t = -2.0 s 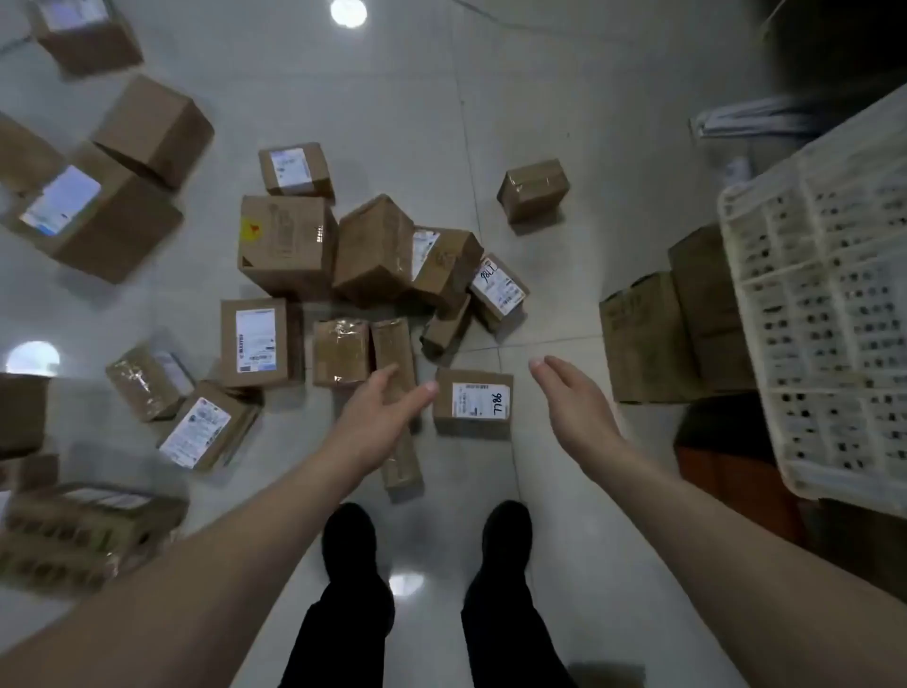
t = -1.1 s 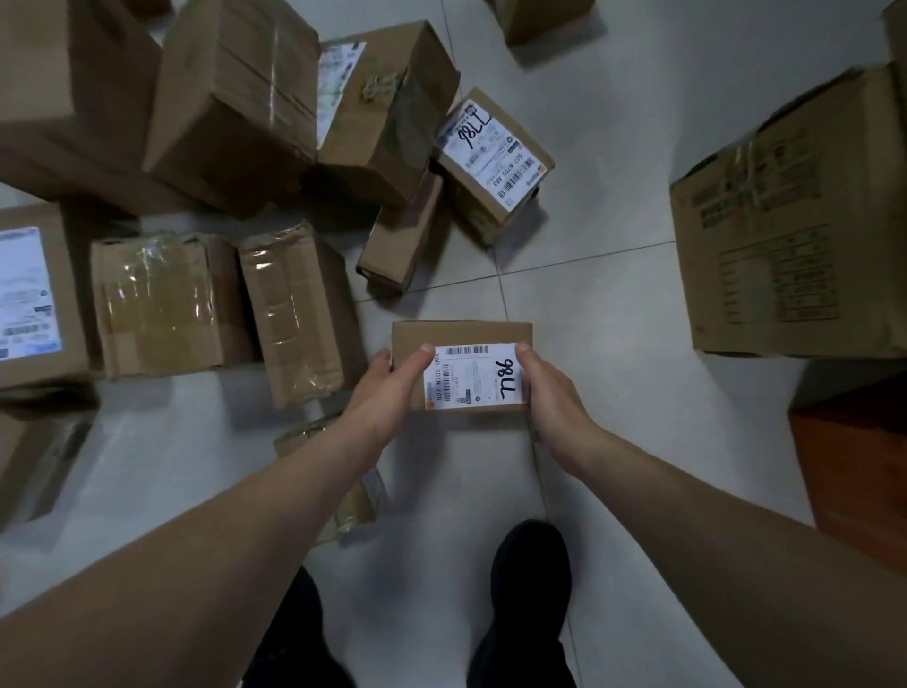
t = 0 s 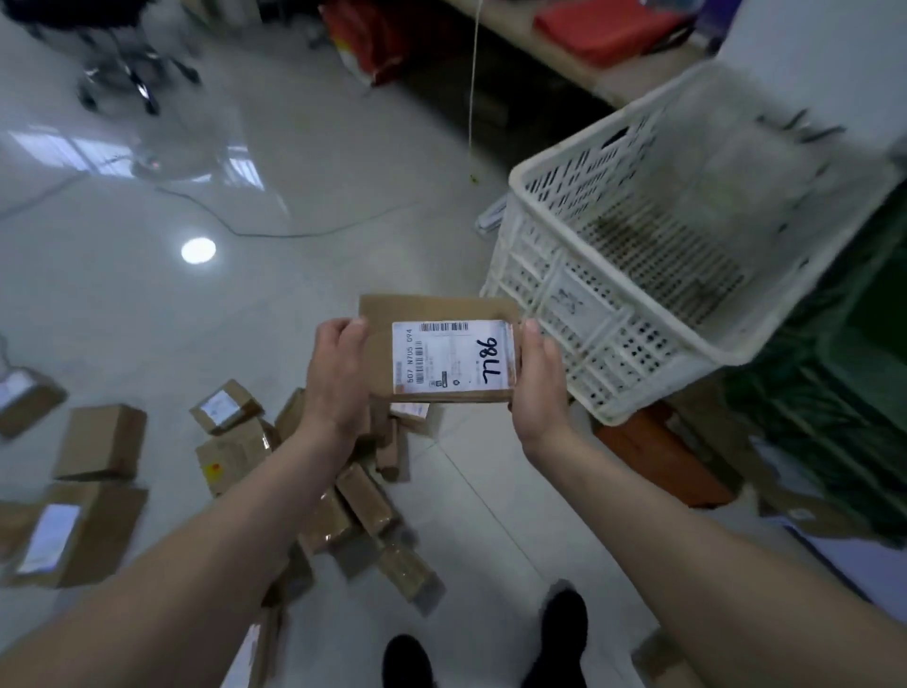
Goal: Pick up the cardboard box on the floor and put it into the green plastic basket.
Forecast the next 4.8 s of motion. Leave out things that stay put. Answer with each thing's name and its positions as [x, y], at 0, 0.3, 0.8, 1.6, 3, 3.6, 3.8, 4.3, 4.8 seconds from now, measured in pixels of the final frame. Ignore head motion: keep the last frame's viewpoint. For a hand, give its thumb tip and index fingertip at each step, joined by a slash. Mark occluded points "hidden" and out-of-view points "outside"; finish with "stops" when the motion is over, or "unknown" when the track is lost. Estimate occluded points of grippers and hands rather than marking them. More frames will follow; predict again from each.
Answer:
small cardboard box with white label marked 7786 in black: [441, 348] [626, 263] outside outside outside outside outside outside outside
left hand: [365, 313]/[371, 325] [549, 197]/[520, 229] outside outside outside outside outside outside outside
right hand: [528, 319]/[506, 343] [762, 236]/[692, 252] outside outside outside outside outside outside outside

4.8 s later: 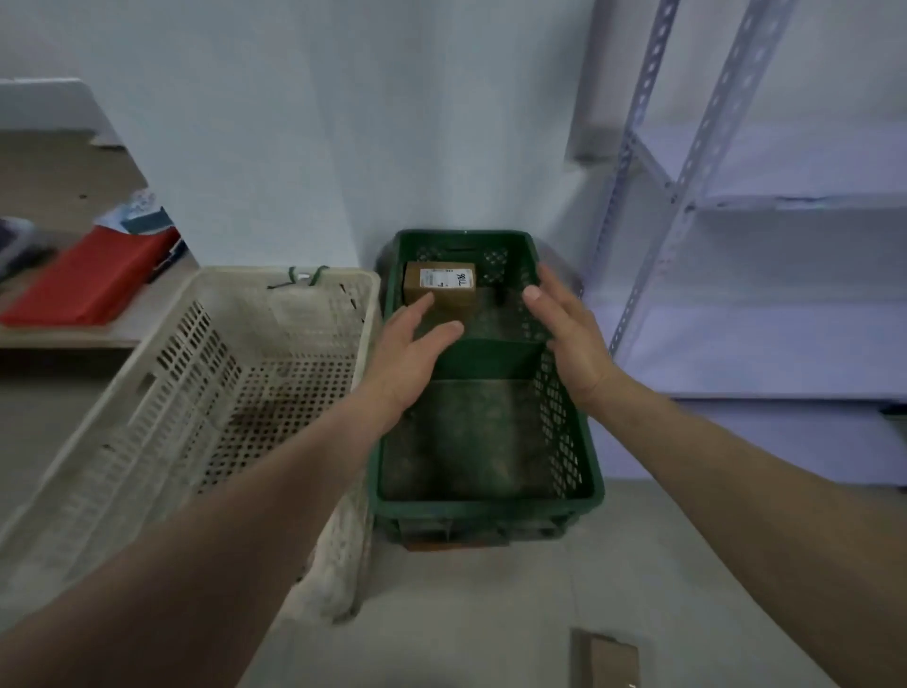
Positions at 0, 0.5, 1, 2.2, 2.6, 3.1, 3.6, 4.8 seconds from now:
small cardboard box with torn QR-code label: [614, 662] [614, 662] [614, 662] [614, 662] outside outside outside [421, 655]
left hand: [461, 316]/[434, 288] [652, 512]/[585, 441] [635, 626]/[578, 554] outside outside outside outside outside
right hand: [523, 277]/[529, 255] [748, 482]/[717, 418] [746, 609]/[716, 534] [612, 674]/[604, 654] [595, 663]/[595, 631] [606, 684]/outside outside [532, 630]/[475, 590]

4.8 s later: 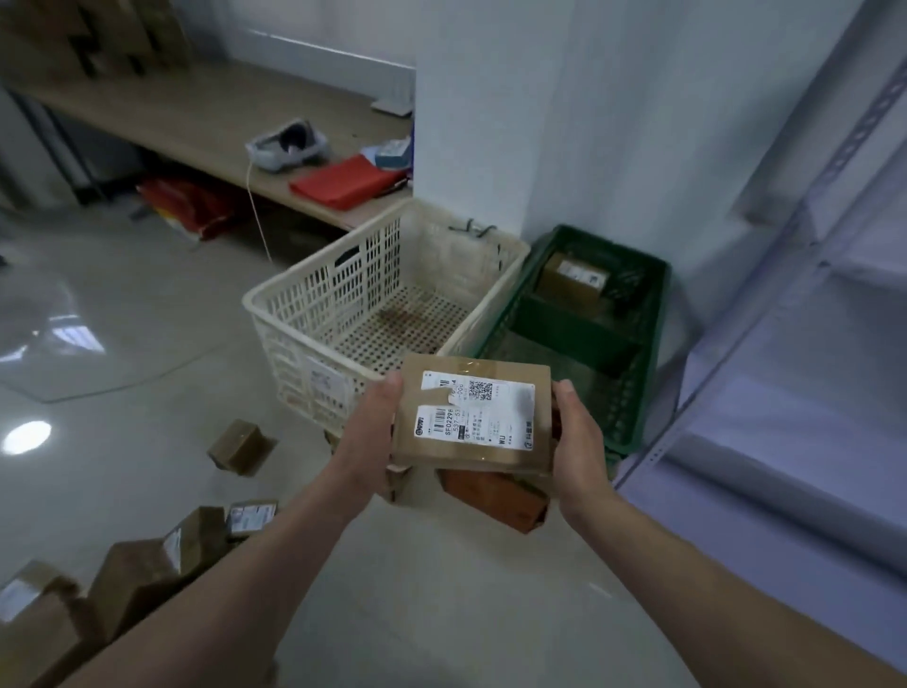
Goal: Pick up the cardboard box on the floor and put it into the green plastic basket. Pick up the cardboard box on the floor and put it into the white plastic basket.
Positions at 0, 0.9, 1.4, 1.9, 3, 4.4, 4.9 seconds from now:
small cardboard box with torn QR-code label: [473, 414] [593, 222] [587, 257] [577, 279] [570, 270] [548, 240] hidden
left hand: [398, 377]/[440, 390] [547, 212]/[560, 227] [567, 236]/[573, 252] [568, 287]/[558, 275] [562, 291]/[563, 278] [305, 272]/[233, 246] outside
right hand: [558, 376]/[525, 386] [646, 218]/[617, 231] [629, 260]/[607, 267] [605, 272]/[590, 291] [592, 263]/[585, 272] [345, 213]/[349, 203] outside/[21, 360]

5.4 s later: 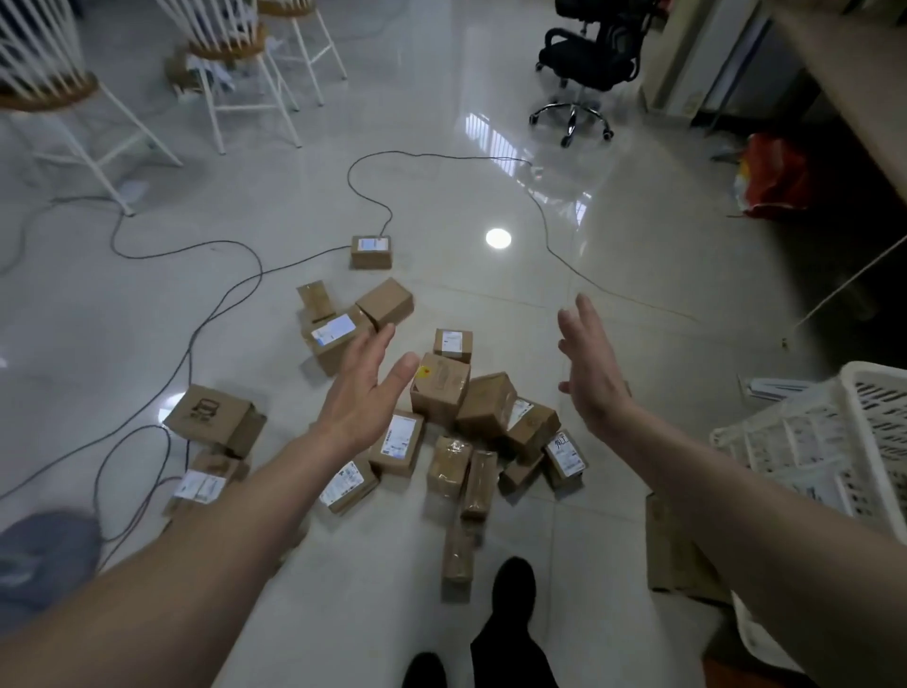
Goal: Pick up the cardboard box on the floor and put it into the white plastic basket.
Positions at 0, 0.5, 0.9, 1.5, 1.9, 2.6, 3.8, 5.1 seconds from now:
tape-wrapped cardboard box with blue handwriting on its label: [449, 464] [449, 464] [449, 464] [449, 464] [452, 459] [431, 509] [427, 508] [553, 278]
left hand: [409, 355]/[392, 321] [464, 324]/[430, 317] [442, 339]/[421, 337] [434, 435]/[423, 431] [448, 442]/[441, 443] [398, 484]/[404, 500] [388, 489]/[402, 502] [490, 220]/[512, 250]
right hand: [560, 304]/[578, 287] [554, 278]/[556, 280] [523, 303]/[534, 305] [461, 423]/[472, 421] [458, 445]/[467, 444] [440, 476]/[454, 475] [448, 472]/[448, 486] [635, 233]/[601, 276]

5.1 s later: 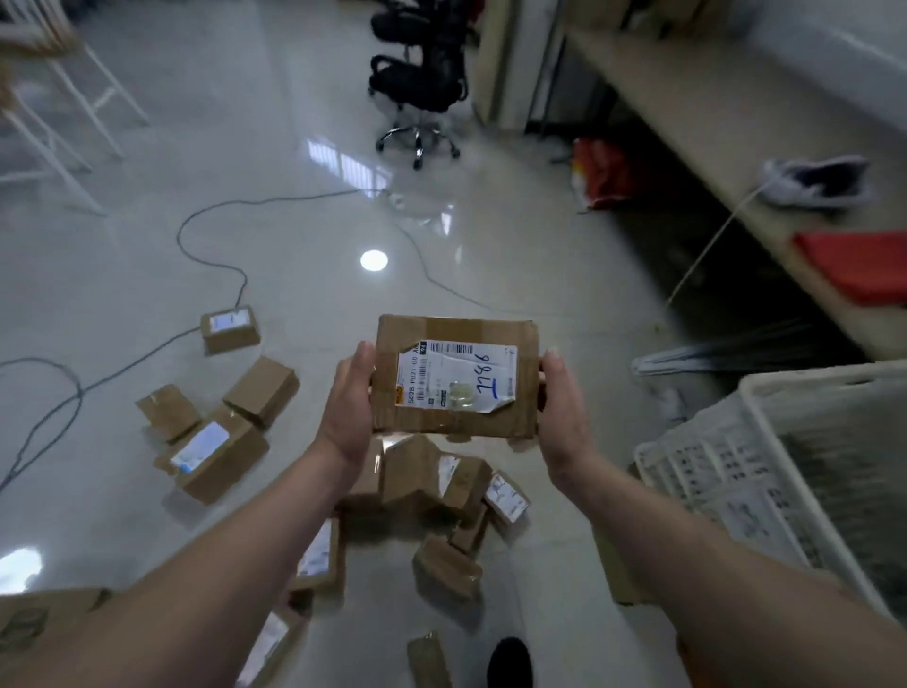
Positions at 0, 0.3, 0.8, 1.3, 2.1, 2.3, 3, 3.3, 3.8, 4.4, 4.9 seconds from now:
tape-wrapped cardboard box with blue handwriting on its label: [456, 376] [706, 321] outside outside outside outside outside [898, 450] [898, 450] [898, 450] hidden
left hand: [365, 343]/[402, 364] [622, 256]/[639, 288] outside outside outside/[906, 435] outside/[903, 435] outside outside outside [590, 340]/[547, 320] [456, 359]/[414, 361]
right hand: [545, 338]/[511, 371] [886, 310]/[791, 321] outside outside outside outside outside outside outside [750, 345]/[724, 306] [575, 337]/[564, 306]

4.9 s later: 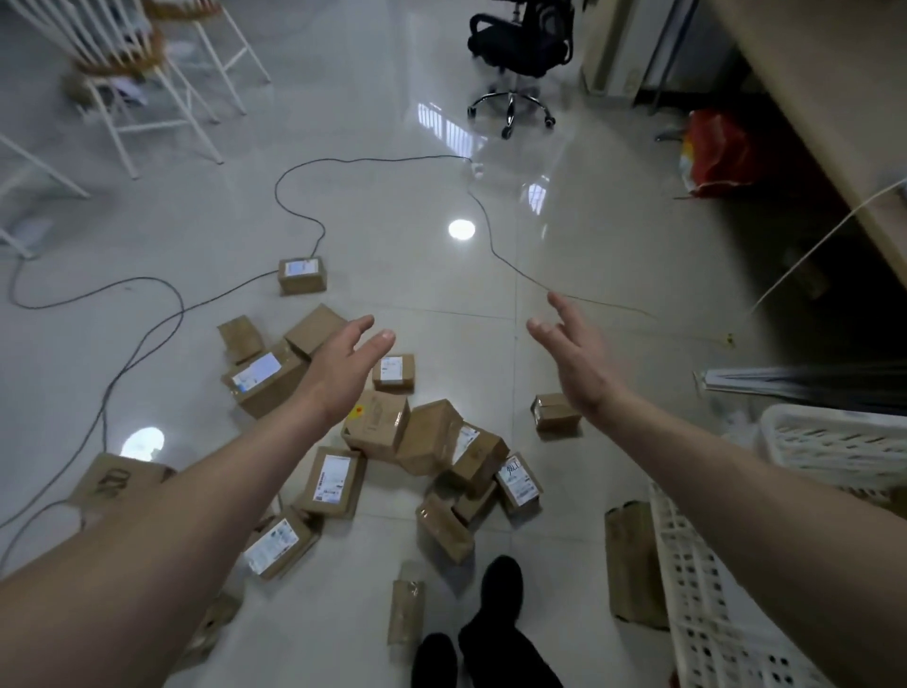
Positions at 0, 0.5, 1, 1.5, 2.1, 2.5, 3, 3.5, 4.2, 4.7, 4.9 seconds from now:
larger creased cardboard box with white and yellow label: [429, 437] [429, 437] [429, 437] [426, 433] [444, 437] [451, 441] [450, 452] [459, 355] [799, 251] outside outside
left hand: [396, 323]/[380, 322] [423, 325]/[404, 327] [384, 372]/[384, 381] [398, 433]/[399, 444] [402, 446]/[405, 448] [418, 435]/[413, 436] [411, 444]/[411, 448] [400, 335]/[408, 338] [710, 143]/[734, 195] outside outside
right hand: [530, 321]/[547, 290] [527, 308]/[538, 300] [467, 344]/[480, 335] [429, 394]/[441, 385] [468, 388]/[467, 407] [480, 420]/[471, 424] [469, 412]/[473, 427] [499, 311]/[494, 332] outside outside outside

